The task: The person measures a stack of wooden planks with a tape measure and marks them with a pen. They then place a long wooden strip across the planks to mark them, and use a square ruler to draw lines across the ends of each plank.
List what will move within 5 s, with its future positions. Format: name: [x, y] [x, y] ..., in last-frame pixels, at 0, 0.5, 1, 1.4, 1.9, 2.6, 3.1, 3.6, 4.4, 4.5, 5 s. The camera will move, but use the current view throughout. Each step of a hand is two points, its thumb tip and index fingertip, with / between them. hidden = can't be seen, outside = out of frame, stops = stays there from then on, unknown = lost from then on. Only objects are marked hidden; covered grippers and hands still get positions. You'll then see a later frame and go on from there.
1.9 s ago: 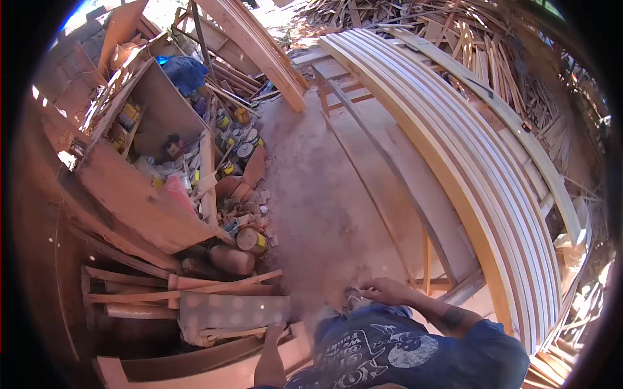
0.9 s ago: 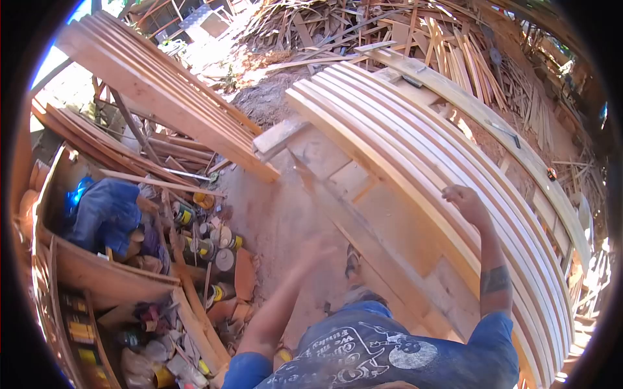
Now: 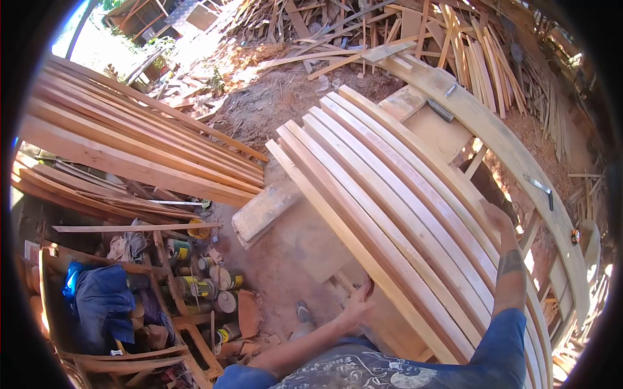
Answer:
orange and black tape measure: [574, 236] [574, 236] [574, 236] [574, 236] [576, 234] [572, 231] [450, 261] [318, 161] [320, 186] [318, 171] [317, 162]
blue and white pen: [451, 90] [451, 90] [451, 90] [451, 90] [451, 90] [451, 90] [451, 90] [451, 90] [455, 86] [462, 85] [481, 176]
left hand: [376, 307]/[372, 275] [354, 321]/[360, 301] [462, 335]/[477, 320] [459, 333]/[464, 311] [455, 330]/[461, 308] [461, 333]/[469, 309] [447, 285]/[457, 232] [327, 159]/[320, 142] [317, 168]/[321, 170] [324, 157]/[320, 151] [319, 162]/[318, 152]
right hand: [481, 200]/[480, 205] [481, 255]/[480, 252] [548, 291]/[547, 297] [568, 268]/[567, 271] [575, 233]/[583, 236] [580, 232]/[575, 229] [457, 243]/[454, 247] [444, 121]/[452, 133] [448, 89]/[457, 92] [456, 92]/[463, 95] [504, 195]/[500, 191]

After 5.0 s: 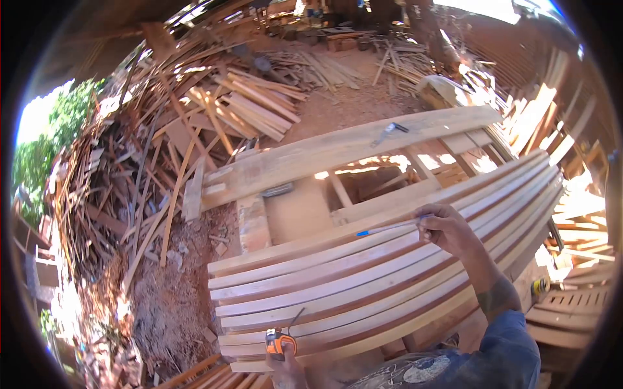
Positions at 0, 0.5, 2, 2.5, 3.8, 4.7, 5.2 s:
orange and black tape measure: [280, 343] [456, 337] [552, 256] [560, 219] [467, 386] outside [201, 363]
blue and white pen: [391, 227] [459, 316] hidden hidden [539, 295] [414, 360] [352, 381]
left hand: [287, 346]/[273, 340] [450, 334]/[441, 313] [531, 265]/[523, 269] [552, 222]/[546, 226] [466, 378]/[457, 381] [212, 377]/[211, 372] [211, 359]/[210, 354]
right hand: [421, 218]/[414, 218] [458, 324]/[449, 320] [562, 198]/[560, 199] [561, 187]/[559, 190] [532, 303]/[526, 307] [439, 335]/[420, 355] [348, 373]/[344, 374]

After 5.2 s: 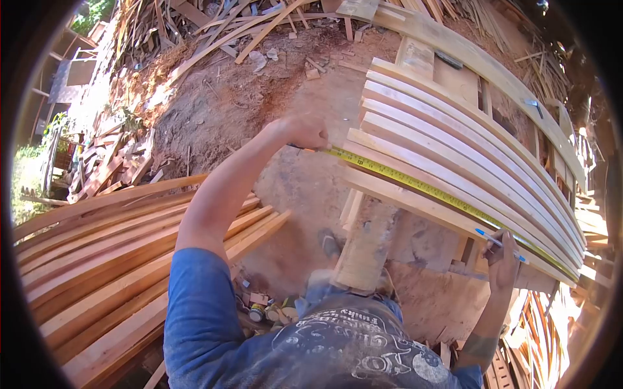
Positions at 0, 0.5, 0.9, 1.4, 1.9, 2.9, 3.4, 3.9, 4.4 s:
orange and black tape measure: [311, 147] [311, 146] [313, 147] [321, 147] [327, 147] [328, 148] [327, 148] [317, 147] [317, 148]
blue and white pen: [500, 245] [484, 235] [426, 176] [390, 152] [389, 150] [385, 150] [398, 142] [409, 264] [417, 277]
right hand: [507, 234]/[497, 235] [476, 218]/[471, 219] [401, 166]/[405, 166] [364, 147]/[374, 152] [365, 142]/[373, 150] [363, 141]/[374, 149] [381, 128]/[382, 139] [381, 266]/[384, 269] [400, 268]/[388, 277]

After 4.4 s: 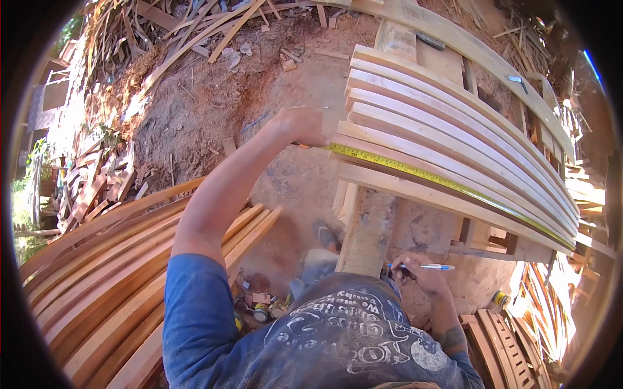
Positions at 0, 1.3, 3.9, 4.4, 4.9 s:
orange and black tape measure: [307, 145] [305, 144] hidden hidden [557, 216]
blue and white pen: [422, 266] [428, 284] hidden hidden [564, 212]
right hand: [405, 259]/[394, 269] [418, 279]/[414, 289] unknown

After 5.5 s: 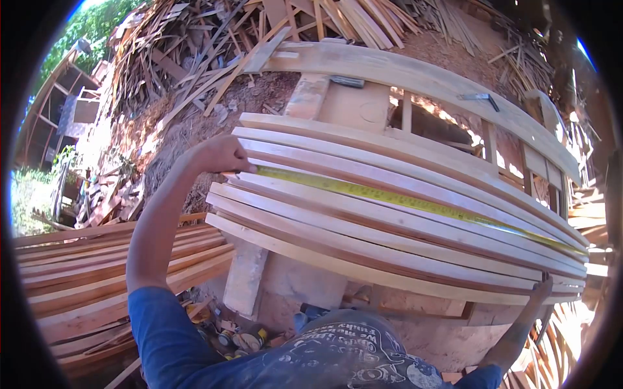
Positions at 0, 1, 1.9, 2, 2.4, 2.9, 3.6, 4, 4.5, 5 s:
orange and black tape measure: [232, 173] [218, 133] [221, 133] [220, 132] [220, 132] [220, 132] [217, 129] [154, 171] [152, 294] [231, 345]
blue and white pen: hidden [290, 112] [253, 119] [252, 118] [251, 119] [251, 119] [319, 158] [497, 257] [480, 281] [462, 303]
left hand: [252, 171]/[237, 167] [230, 132]/[222, 131] [231, 134]/[228, 131] [230, 134]/[226, 131] [229, 134]/[226, 131] [229, 134]/[226, 130] [221, 127]/[215, 126] [157, 171]/[149, 170] [159, 308]/[150, 298] [231, 356]/[228, 351]
right hand: [551, 274]/[548, 270] [274, 118]/[278, 117] [238, 121]/[245, 124] [238, 121]/[245, 124] [237, 120]/[244, 124] [236, 121]/[243, 125] [311, 150]/[306, 166] [517, 256]/[500, 248] [558, 277]/[555, 272] [510, 306]/[505, 301]

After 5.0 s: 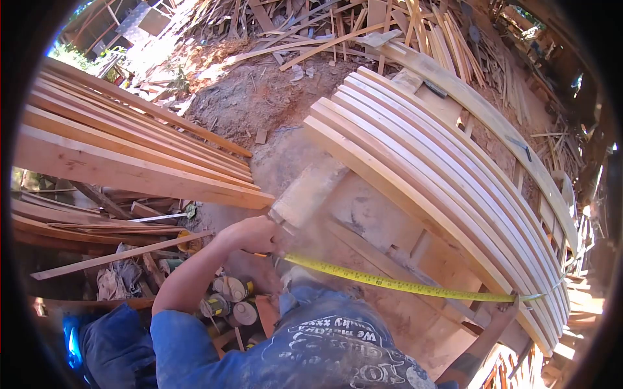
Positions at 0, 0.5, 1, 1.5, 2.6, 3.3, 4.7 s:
orange and black tape measure: [269, 251] [180, 251] [198, 243] [166, 230] [231, 247] [246, 260] [398, 344]
blue and white pen: [488, 275] [470, 290] [374, 261] [431, 276] [279, 251] [270, 270] [378, 376]
left hand: [280, 254]/[274, 249] [184, 253]/[182, 251] [197, 244]/[202, 243] [173, 241]/[173, 241] [239, 230]/[247, 240] [262, 245]/[267, 256] [401, 347]/[402, 342]
right hand: [520, 293]/[516, 288] [465, 282]/[462, 281] [364, 252]/[361, 250] [424, 266]/[421, 265] [261, 244]/[261, 245] [255, 273]/[270, 271] [373, 374]/[368, 371]

